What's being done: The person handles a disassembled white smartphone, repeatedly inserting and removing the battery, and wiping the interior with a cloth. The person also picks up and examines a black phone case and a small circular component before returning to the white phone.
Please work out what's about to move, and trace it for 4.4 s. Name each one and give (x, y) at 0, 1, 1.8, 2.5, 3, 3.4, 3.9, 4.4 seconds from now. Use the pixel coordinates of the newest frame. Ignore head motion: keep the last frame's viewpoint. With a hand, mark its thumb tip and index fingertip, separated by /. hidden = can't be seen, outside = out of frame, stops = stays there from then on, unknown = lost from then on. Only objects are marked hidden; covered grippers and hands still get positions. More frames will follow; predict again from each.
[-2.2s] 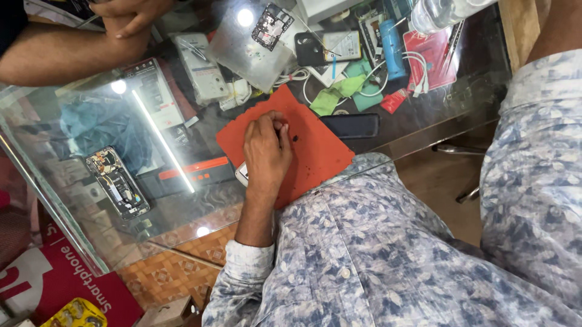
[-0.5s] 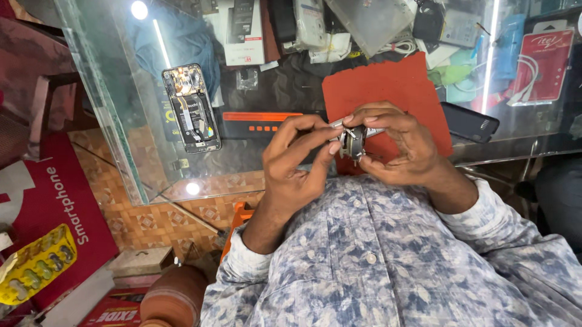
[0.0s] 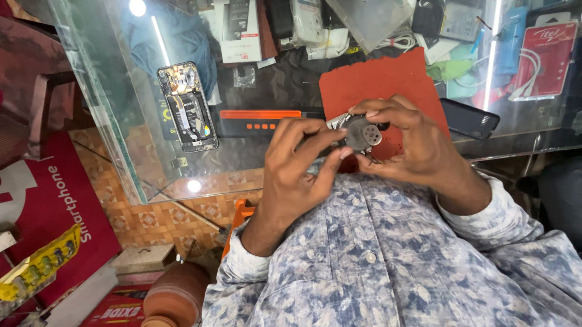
round metal component: (362, 134) (367, 126) (392, 111) (391, 113) (386, 110) (380, 109) (382, 106) (377, 105)
left hand: (348, 150)/(343, 131) (350, 132)/(343, 125) (339, 137)/(339, 125) (369, 135)/(372, 121) (375, 129)/(373, 116) (374, 124)/(371, 115) (373, 122)/(368, 112) (371, 126)/(369, 109)
right hand: (354, 160)/(371, 113) (366, 157)/(375, 103) (429, 109)/(372, 90) (427, 111)/(377, 85) (408, 121)/(381, 85) (404, 113)/(374, 86) (409, 108)/(378, 84) (395, 111)/(372, 83)

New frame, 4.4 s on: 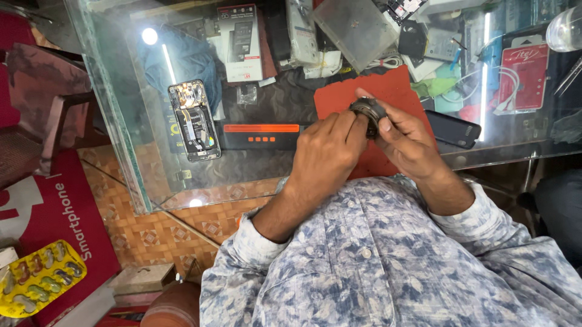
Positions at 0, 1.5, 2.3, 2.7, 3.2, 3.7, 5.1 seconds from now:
white keypad phone: (344, 138) (344, 138) (338, 133) (345, 131) (366, 120) (379, 151) (372, 151)
black phone back cover: (451, 129) (451, 129) (451, 129) (454, 119) (405, 113) (395, 161) (385, 147)
round metal component: (368, 116) (550, 94) hidden hidden hidden hidden hidden
left hand: (361, 135)/(359, 119) (331, 128)/(331, 114) (345, 150)/(326, 116) (348, 139)/(333, 127) (363, 122)/(375, 110) (386, 164)/(395, 156) (383, 155)/(384, 146)
right hand: (385, 122)/(364, 97) (541, 103)/(560, 83) (569, 86)/(577, 79) (456, 118)/(469, 112) (372, 149)/(382, 140) (395, 144)/(394, 129) (387, 149)/(392, 133)

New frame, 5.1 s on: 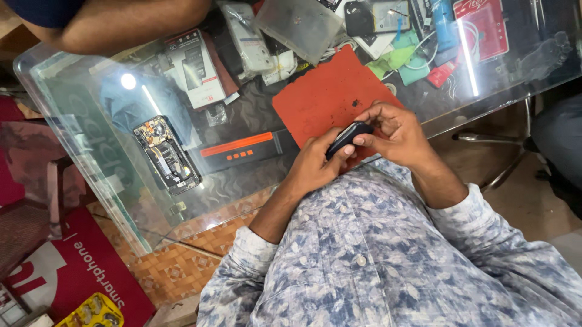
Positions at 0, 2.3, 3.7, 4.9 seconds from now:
white keypad phone: (346, 141) (340, 91) (340, 91) (331, 98)
black phone back cover: (349, 140) (440, 26) stops
small orange screwdriver: hidden hidden (355, 128) (309, 91)
left hand: (352, 146)/(352, 135) (309, 102)/(290, 96) (334, 121)/(309, 110) (327, 113)/(286, 94)

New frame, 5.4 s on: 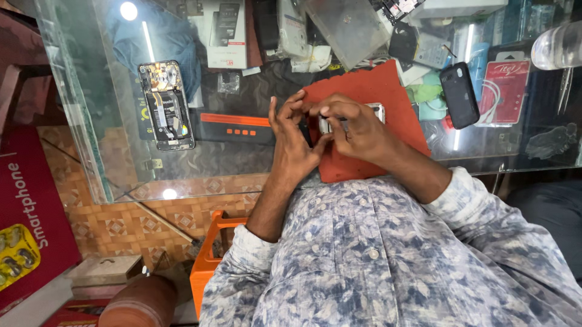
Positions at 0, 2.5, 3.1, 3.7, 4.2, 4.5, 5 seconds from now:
white keypad phone: (349, 119) (327, 117) (321, 116) (357, 133) (363, 154) (370, 168) (434, 169)
black phone back cover: (460, 94) (460, 94) (451, 95) (360, 138) (373, 153) (385, 168) (468, 172)
left hand: (329, 134)/(302, 102) (340, 128)/(335, 105) (329, 122)/(328, 103) (360, 146)/(364, 123) (368, 163)/(375, 162) (370, 190)/(381, 180) (436, 209)/(462, 156)
right hand: (322, 124)/(332, 110) (503, 42)/(540, 22) (440, 98)/(459, 89) (374, 128)/(383, 97) (378, 140)/(372, 132) (395, 173)/(384, 154) (454, 174)/(468, 146)

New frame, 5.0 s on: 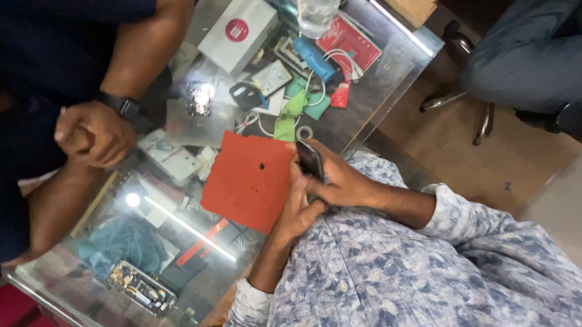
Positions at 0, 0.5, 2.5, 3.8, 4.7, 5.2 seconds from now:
white keypad phone: (310, 163) (492, 23) hidden hidden hidden hidden
left hand: (329, 199)/(304, 147) (299, 130)/(299, 121) (303, 114)/(302, 108) (300, 152)/(297, 144) (226, 212)/(222, 206) (232, 212)/(228, 208)
right hand: (301, 177)/(295, 143) (471, 26)/(480, 11) outside outside (246, 82)/(249, 77) (248, 73)/(248, 70)

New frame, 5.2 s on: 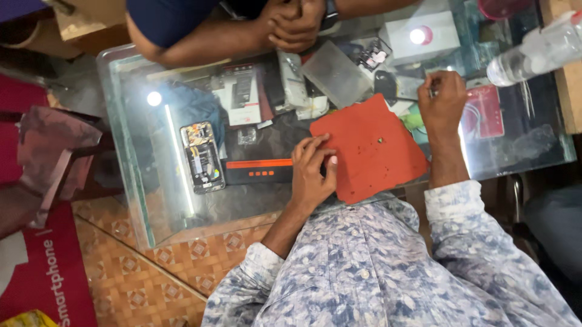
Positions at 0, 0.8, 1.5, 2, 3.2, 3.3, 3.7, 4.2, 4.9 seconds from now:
opened black smartphone with exposed circuits: (203, 157) (203, 157) (208, 144) (322, 133) (336, 133) stops
red work mat: (369, 148) (369, 148) (369, 148) (352, 150) (344, 143) stops
left hand: (333, 160)/(331, 154) (154, 292)/(157, 280) (222, 143)/(186, 145) (334, 142)/(301, 112) (352, 161)/(314, 121) (350, 160)/(316, 122) (346, 157)/(320, 123) (338, 153)/(320, 125) (340, 152)/(323, 127)
right hand: (427, 82)/(431, 80) (389, 122)/(386, 120) (391, 119)/(389, 119) (375, 151)/(385, 133) (412, 69)/(417, 67) (405, 62)/(410, 61) (412, 82)/(411, 82) (404, 118)/(404, 115) (394, 100)/(402, 96)

